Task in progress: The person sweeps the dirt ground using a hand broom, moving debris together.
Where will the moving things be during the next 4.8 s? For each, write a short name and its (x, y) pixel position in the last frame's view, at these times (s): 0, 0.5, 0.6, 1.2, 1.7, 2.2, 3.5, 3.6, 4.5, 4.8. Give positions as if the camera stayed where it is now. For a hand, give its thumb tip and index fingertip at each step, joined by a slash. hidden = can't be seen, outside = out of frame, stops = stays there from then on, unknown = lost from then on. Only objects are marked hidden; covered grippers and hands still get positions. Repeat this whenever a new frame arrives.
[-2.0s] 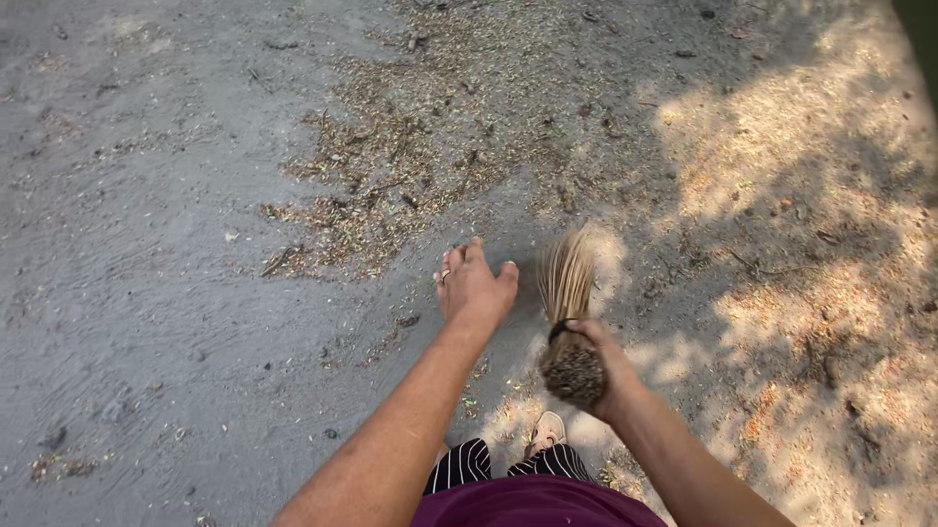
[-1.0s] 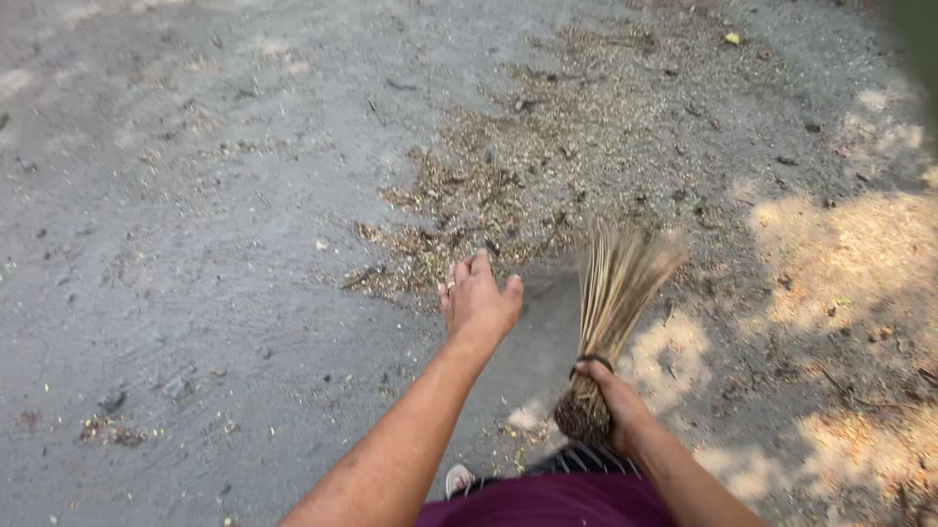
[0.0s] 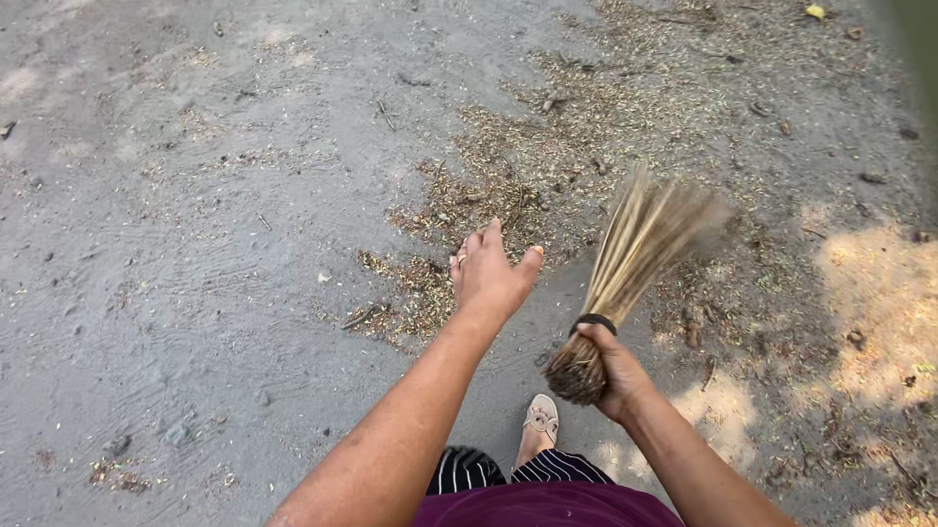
straw hand broom with black band: (613, 290) (415, 295) (445, 280) (432, 210) (406, 291) (347, 401) (333, 422) (361, 403) (489, 199) (425, 141)
left hand: (535, 257)/(488, 220) (459, 220)/(424, 189) (444, 204)/(416, 171) (421, 191)/(402, 161) (413, 216)/(393, 183) (400, 305)/(365, 266) (319, 348)/(296, 302) (304, 340)/(285, 295) (366, 149)/(342, 126) (340, 120)/(314, 108)
right hand: (581, 326)/(574, 333) (434, 295)/(423, 313) (471, 277)/(459, 289) (433, 232)/(423, 243) (418, 296)/(411, 312) (350, 413)/(346, 432) (352, 436)/(347, 446) (367, 413)/(362, 419) (482, 212)/(477, 219) (406, 166)/(407, 174)

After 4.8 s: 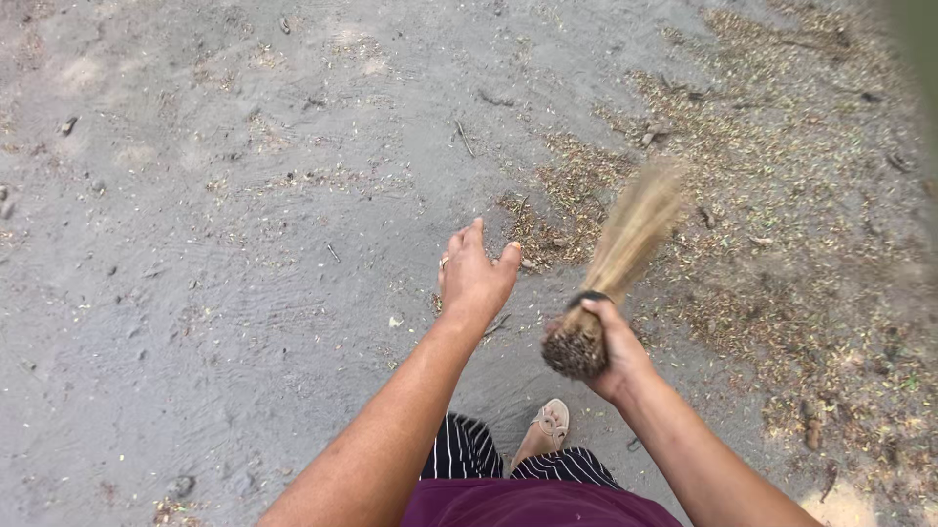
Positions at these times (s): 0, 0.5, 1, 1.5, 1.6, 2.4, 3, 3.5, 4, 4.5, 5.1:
straw hand broom with black band: (610, 275) (553, 265) (509, 198) (577, 177) (631, 173) (693, 123) (879, 33) (707, 29) outside outside outside
left hand: (514, 252)/(472, 222) (556, 199)/(524, 165) (546, 139)/(520, 112) (557, 118)/(541, 96) (574, 114)/(560, 90) (769, 53)/(743, 35) (770, 49)/(748, 34) outside outside outside outside
right hand: (585, 308)/(577, 309) (576, 275)/(561, 281) (506, 207)/(494, 212) (618, 191)/(596, 184) (658, 188)/(641, 184) (717, 121)/(693, 141) (827, 48)/(802, 70) (740, 33)/(718, 40) outside outside outside

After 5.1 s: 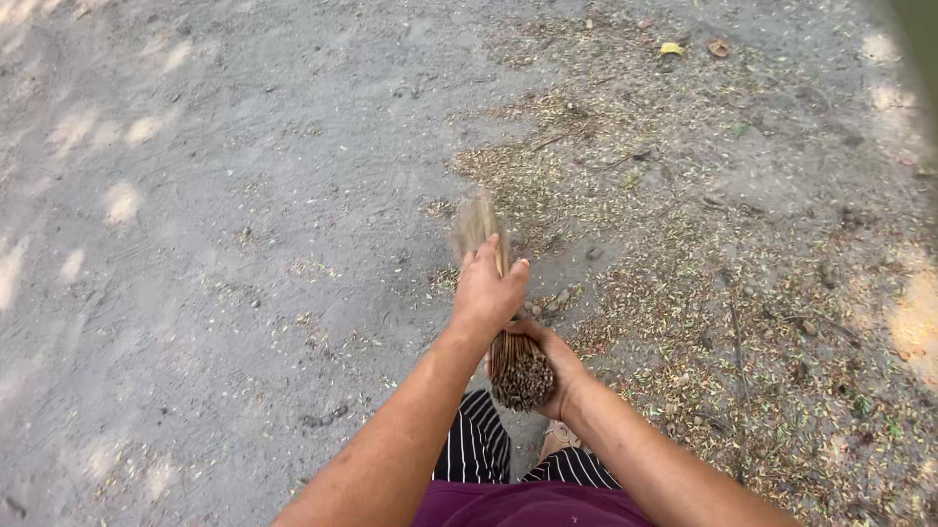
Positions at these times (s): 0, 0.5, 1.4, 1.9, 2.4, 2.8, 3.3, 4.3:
straw hand broom with black band: (507, 325) (566, 225) (595, 233) (445, 221) (538, 159) (459, 132) (597, 33) outside
left hand: (519, 267)/(487, 237) (541, 185)/(524, 154) (586, 182)/(585, 155) (534, 135)/(527, 109) (467, 111)/(456, 88) (490, 74)/(472, 58) (538, 14)/(513, 8) outside
right hand: (511, 324)/(496, 340) (541, 252)/(535, 262) (555, 261)/(554, 271) (457, 221)/(448, 238) (501, 187)/(499, 198) (475, 117)/(465, 132) (570, 48)/(569, 56) (498, 7)/(499, 17)

